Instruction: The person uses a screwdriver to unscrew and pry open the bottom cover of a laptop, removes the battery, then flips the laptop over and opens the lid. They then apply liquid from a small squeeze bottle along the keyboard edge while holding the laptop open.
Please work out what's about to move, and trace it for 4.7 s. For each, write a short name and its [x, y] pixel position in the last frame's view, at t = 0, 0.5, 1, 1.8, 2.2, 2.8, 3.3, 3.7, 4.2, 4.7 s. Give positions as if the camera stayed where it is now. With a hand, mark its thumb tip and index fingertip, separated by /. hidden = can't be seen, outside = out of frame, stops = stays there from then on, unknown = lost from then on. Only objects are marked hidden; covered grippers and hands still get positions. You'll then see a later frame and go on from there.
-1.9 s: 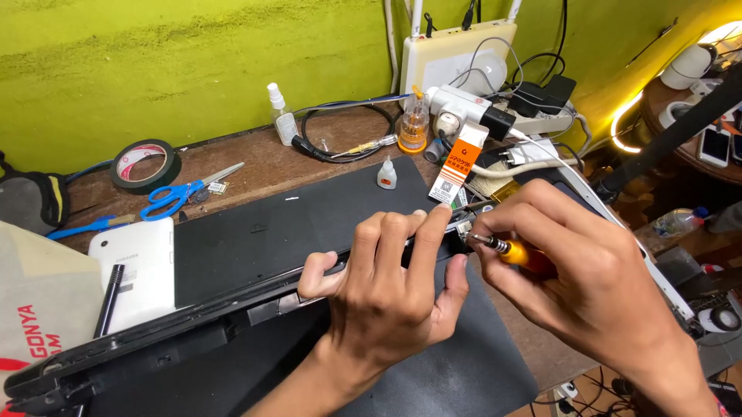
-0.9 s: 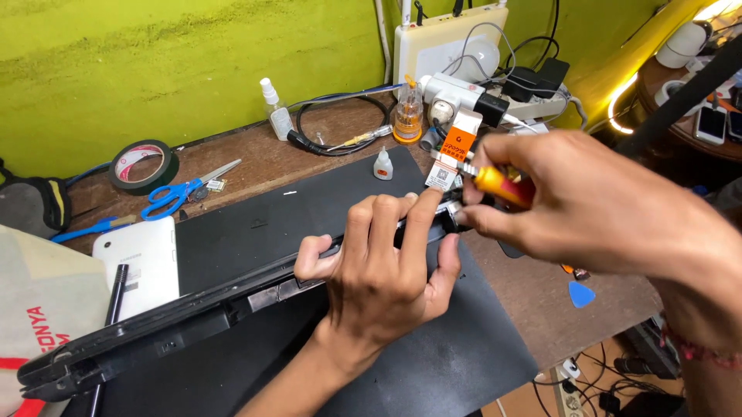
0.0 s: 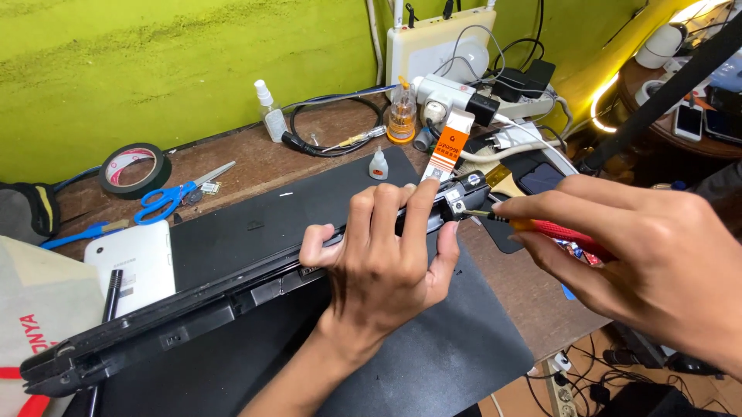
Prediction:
black laptop: [261, 290] [259, 291] [257, 291] [253, 291] [252, 288] [253, 285] [251, 284] stops
red and yellow screwdriver: [527, 225] [526, 220] [522, 219] [498, 189] [488, 182] [492, 177] [489, 176] [493, 174] [489, 174] [479, 176]
left hand: [447, 218]/[429, 185] [444, 217]/[428, 185] [444, 218]/[427, 184] [443, 213]/[425, 186] [442, 211]/[424, 187] [440, 210]/[422, 184] [441, 207]/[422, 183] stops
right hand: [524, 239]/[503, 213] [518, 236]/[502, 205] [516, 234]/[494, 205] [498, 209]/[507, 186] [479, 185]/[525, 167] [486, 182]/[523, 168] [487, 177]/[531, 169] [503, 176]/[528, 165] [480, 172]/[545, 167] [465, 157]/[559, 175]

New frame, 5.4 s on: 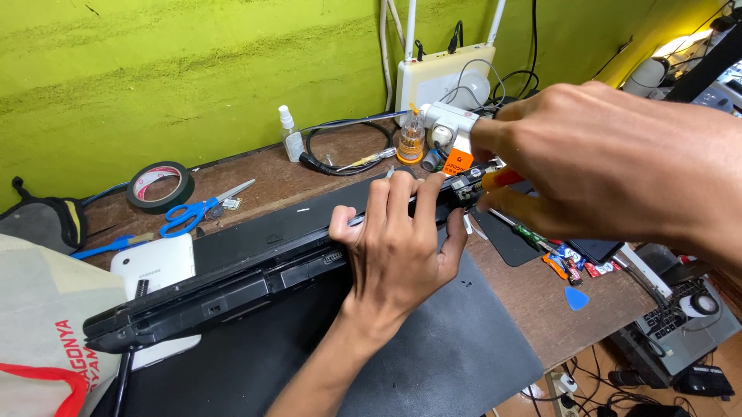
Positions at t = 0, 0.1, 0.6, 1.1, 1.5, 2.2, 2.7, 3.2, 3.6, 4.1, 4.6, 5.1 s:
black laptop: [285, 272] [285, 272] [284, 273] [289, 277] [298, 269] [336, 254] [289, 229] [296, 228] [313, 245] [255, 278] [209, 269] [194, 273]
red and yellow screwdriver: [496, 180] [496, 181] [493, 176] [560, 119] [501, 173] [498, 163] [523, 264] [487, 285] [494, 267] [191, 269] [146, 249] [192, 238]
left hand: [451, 206]/[435, 184] [453, 206]/[435, 184] [453, 207]/[435, 185] [454, 209]/[436, 180] [419, 225]/[415, 170] [199, 299]/[174, 272] [178, 280]/[147, 250] [183, 282]/[154, 246] [195, 281]/[160, 249] [155, 318]/[120, 285] [133, 312]/[109, 271] [92, 345]/[97, 279]
right hand: [487, 200]/[505, 164] [499, 190]/[516, 174] [482, 193]/[519, 177] [562, 128]/[559, 148] [465, 204]/[459, 164] [467, 186]/[464, 145] [505, 268]/[522, 271] [482, 288]/[474, 290] [478, 272]/[477, 264] [162, 283]/[172, 279] [136, 258]/[125, 261] [163, 254]/[167, 248]

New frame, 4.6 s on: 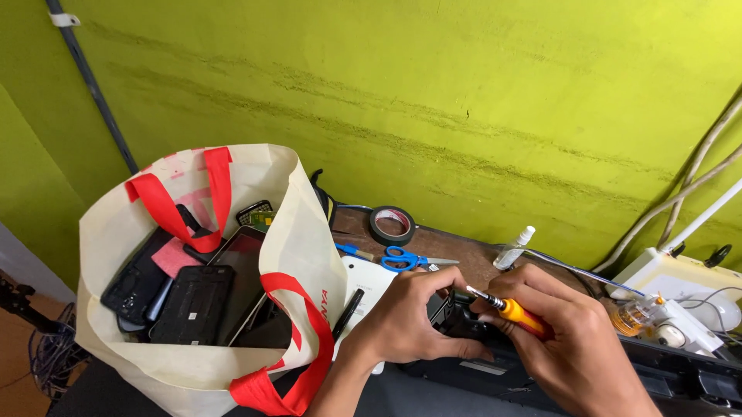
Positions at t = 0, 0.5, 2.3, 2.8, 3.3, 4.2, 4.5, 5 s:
black laptop: [586, 368] [593, 371] [476, 344] [474, 351] [479, 367] [554, 364] [563, 364] [563, 341]
red and yellow screwdriver: [516, 313] [567, 331] hidden hidden hidden [531, 362] [530, 365] [582, 320]
left hand: [487, 353]/[461, 304] [488, 369]/[483, 314] [473, 349]/[459, 343] [476, 357]/[466, 349] [473, 355]/[464, 345] [484, 362]/[465, 323] [484, 359]/[472, 319] [491, 344]/[473, 307]
right hand: [497, 312]/[493, 310] [525, 324]/[525, 321] unknown

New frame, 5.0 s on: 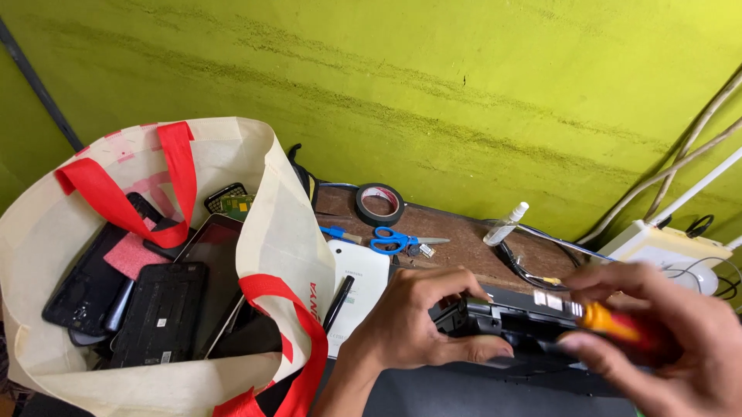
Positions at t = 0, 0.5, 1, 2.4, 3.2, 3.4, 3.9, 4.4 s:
black laptop: [586, 347] [583, 365] [582, 364] [602, 370] [603, 371] [605, 375] [605, 368] [606, 368]
red and yellow screwdriver: [601, 319] [564, 309] [558, 310] [519, 295] [528, 296] [531, 297] [524, 295] [516, 296]
left hand: [505, 352]/[480, 307] [507, 342]/[482, 305] [508, 344]/[484, 307] [514, 335]/[478, 306] stops
right hand: [561, 341]/[567, 297] [564, 320]/[544, 298] [558, 320]/[539, 301] [502, 296]/[529, 279] [496, 299]/[567, 280] [532, 301]/[556, 291] [519, 294]/[583, 288] [513, 299]/[570, 282]

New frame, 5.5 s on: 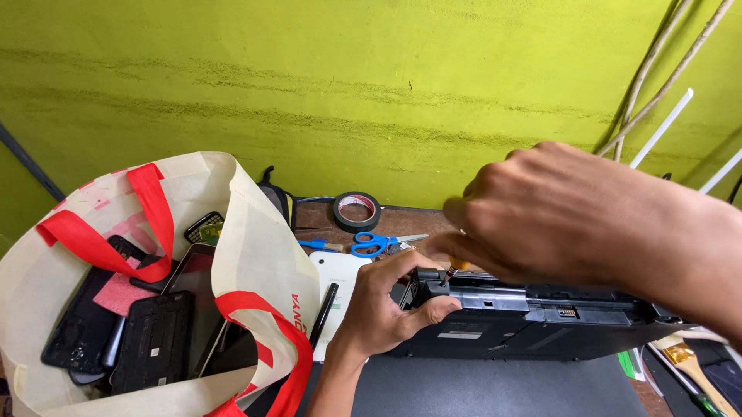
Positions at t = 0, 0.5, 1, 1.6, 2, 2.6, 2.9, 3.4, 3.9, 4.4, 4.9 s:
right hand: [437, 259]/[492, 235] [462, 261]/[490, 246] [466, 261]/[495, 252] [453, 257]/[509, 250] [472, 250]/[459, 249] [438, 265]/[463, 253] [451, 274]/[462, 252] [443, 257]/[486, 257] [435, 247]/[500, 268] [441, 261]/[498, 274] [441, 267]/[502, 271]

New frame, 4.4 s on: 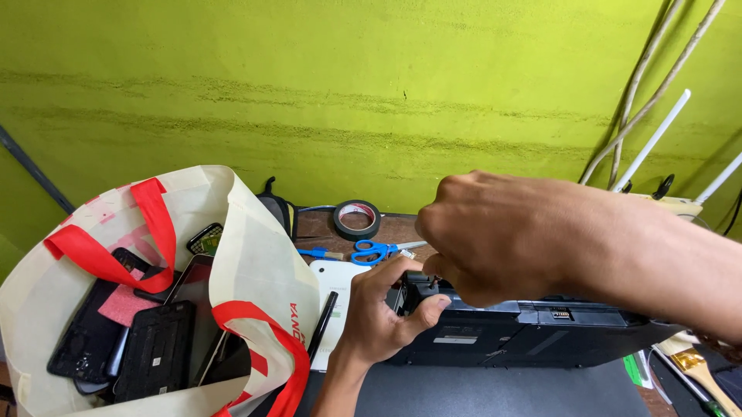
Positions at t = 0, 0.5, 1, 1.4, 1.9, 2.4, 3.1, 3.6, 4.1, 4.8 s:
right hand: [427, 270]/[482, 283] [428, 275]/[489, 279] [458, 259]/[448, 263] [462, 263]/[465, 261] [444, 276]/[449, 252] [438, 275]/[459, 260] [466, 283]/[446, 273] [432, 260]/[454, 259] [423, 268]/[467, 276] [441, 262]/[466, 273]

